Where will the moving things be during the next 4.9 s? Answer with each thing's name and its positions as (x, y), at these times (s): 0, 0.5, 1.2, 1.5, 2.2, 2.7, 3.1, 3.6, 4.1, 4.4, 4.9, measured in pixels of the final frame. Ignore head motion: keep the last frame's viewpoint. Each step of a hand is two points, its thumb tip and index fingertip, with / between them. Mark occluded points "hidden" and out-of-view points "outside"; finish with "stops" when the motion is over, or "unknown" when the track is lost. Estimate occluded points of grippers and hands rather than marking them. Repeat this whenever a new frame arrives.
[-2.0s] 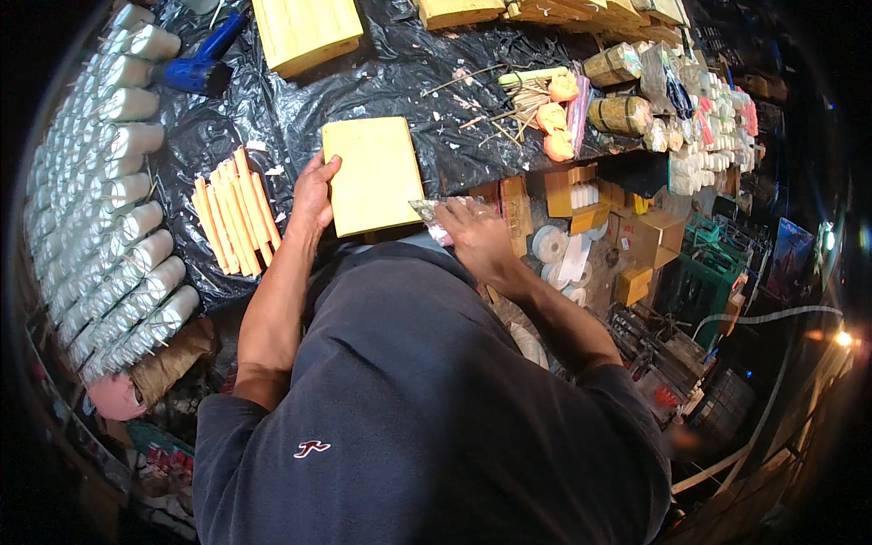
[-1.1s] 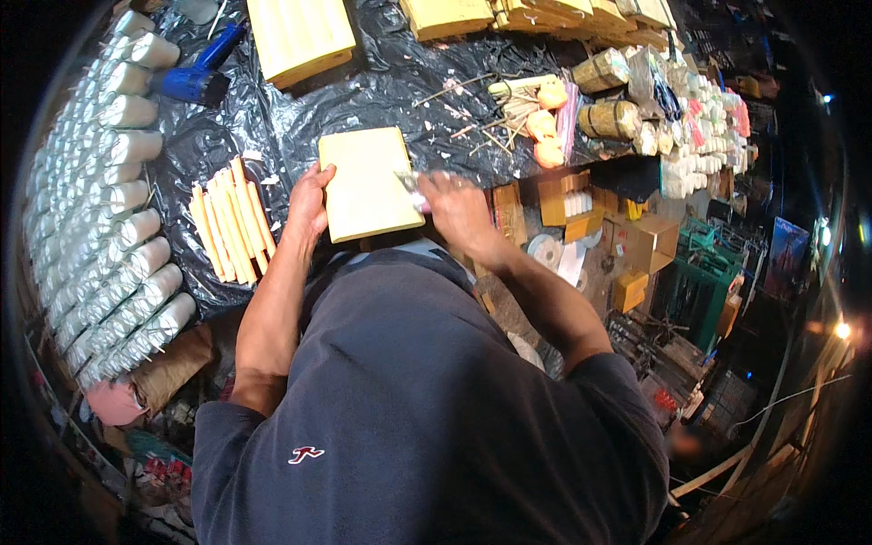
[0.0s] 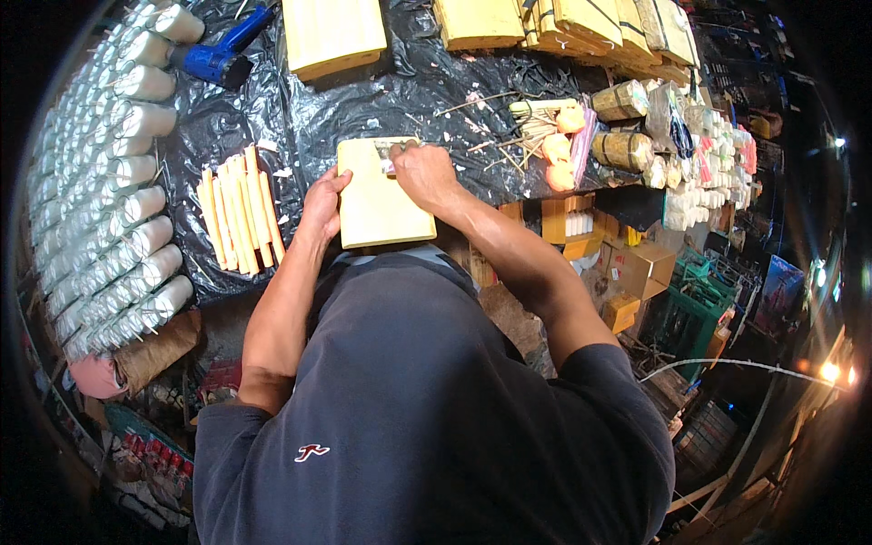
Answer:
yellow rectangular candle mold: (383, 192) (386, 194) (379, 198) (357, 152) (332, 20) (329, 24) (330, 14) stops
clear pink-stained plastic scraper: (392, 154) (392, 152) (425, 127) (444, 137) stops
yellow rectangular candle mold: (481, 19) (481, 19) (481, 19) (481, 19) (481, 19) (481, 19) outside (483, 6) (477, 94) (456, 122) (425, 176)
black rubber band: hidden outside outside outside outside outside outside (462, 11) (437, 104) (439, 115) (442, 131)
left hand: (349, 172)/(358, 162) (352, 171)/(359, 159) (341, 180)/(345, 164) (305, 136)/(308, 113) (308, 5)/(283, 17) (312, 23)/(297, 28) (408, 39)/(392, 10) (447, 41)/(421, 34) (404, 160)/(396, 115) (370, 195)/(372, 146) (367, 203)/(372, 174)
right hand: (399, 165)/(403, 157) (402, 159)/(404, 153) (425, 130)/(441, 116) (396, 151)/(397, 132) (358, 11)/(374, 14) (415, 22)/(453, 18) (471, 26)/(524, 21) (465, 55)/(476, 62) (440, 130)/(467, 94) (390, 137)/(395, 131) (436, 120)/(441, 126)

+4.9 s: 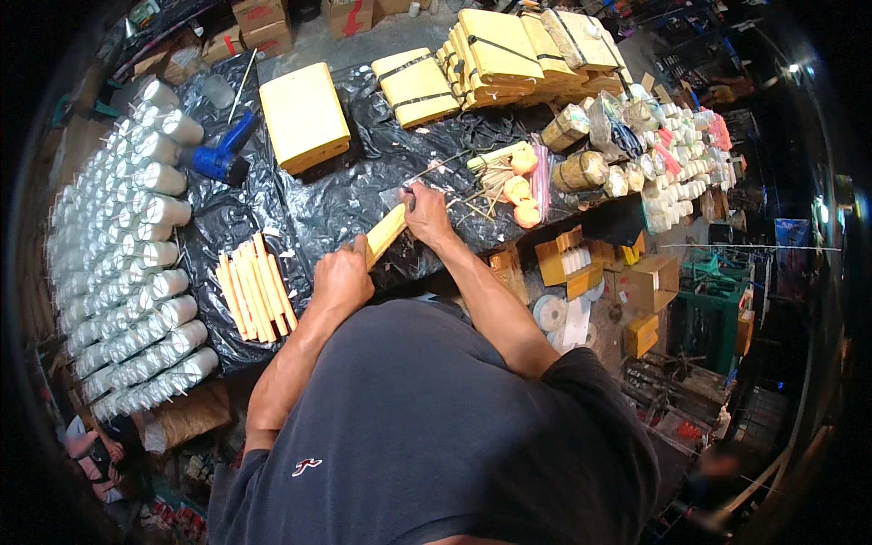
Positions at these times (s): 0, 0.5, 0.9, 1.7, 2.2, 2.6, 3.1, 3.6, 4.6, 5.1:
clear pink-stained plastic scraper: (415, 205) (415, 205) (415, 205) (352, 283) (364, 218) (363, 215) (378, 186) (376, 195) (363, 199) (373, 226)
yellow rectangular candle mold: (384, 233) (367, 240) (349, 247) (344, 248) (341, 251) (339, 254) (347, 242) (354, 240) (358, 232) (355, 215)
black rubber band: (407, 199) (467, 172) hidden hidden hidden hidden hidden hidden hidden hidden
left hand: (356, 269)/(357, 244) (343, 277)/(333, 243) (324, 266)/(323, 248) (293, 252)/(322, 249) (301, 253)/(319, 247) (332, 274)/(325, 256) (338, 268)/(318, 243) (345, 256)/(327, 225) (299, 184)/(332, 195) (333, 194)/(326, 179)
right hand: (403, 191)/(409, 196) (463, 173)/(463, 172) (437, 178)/(462, 156) (381, 290)/(350, 269) (380, 228)/(368, 207) (359, 216)/(374, 203) (369, 188)/(377, 180) (365, 201)/(372, 189) (348, 210)/(362, 195) (369, 227)/(378, 219)

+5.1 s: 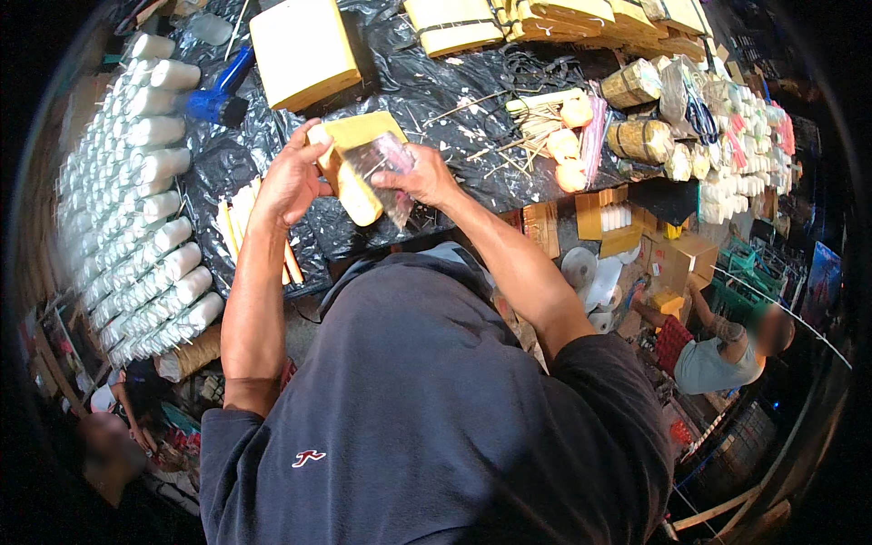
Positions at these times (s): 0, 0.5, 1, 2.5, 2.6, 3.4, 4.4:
clear pink-stained plastic scraper: (383, 172) (445, 168) (501, 141) (409, 141) (409, 145) (481, 123) (436, 120)
yellow rectangular candle mold: (357, 165) (383, 146) (425, 129) (379, 196) (378, 198) (369, 186) (373, 164)
left hand: (328, 143)/(326, 120) (363, 146)/(373, 92) (414, 139)/(422, 117) (376, 206)/(377, 174) (375, 207)/(376, 173) (356, 204)/(346, 170) (328, 153)/(341, 146)
right hand: (377, 174)/(393, 161) (445, 157)/(432, 152) (513, 144)/(484, 130) (416, 174)/(413, 145) (417, 162)/(415, 134) (476, 144)/(477, 129) (431, 128)/(421, 125)

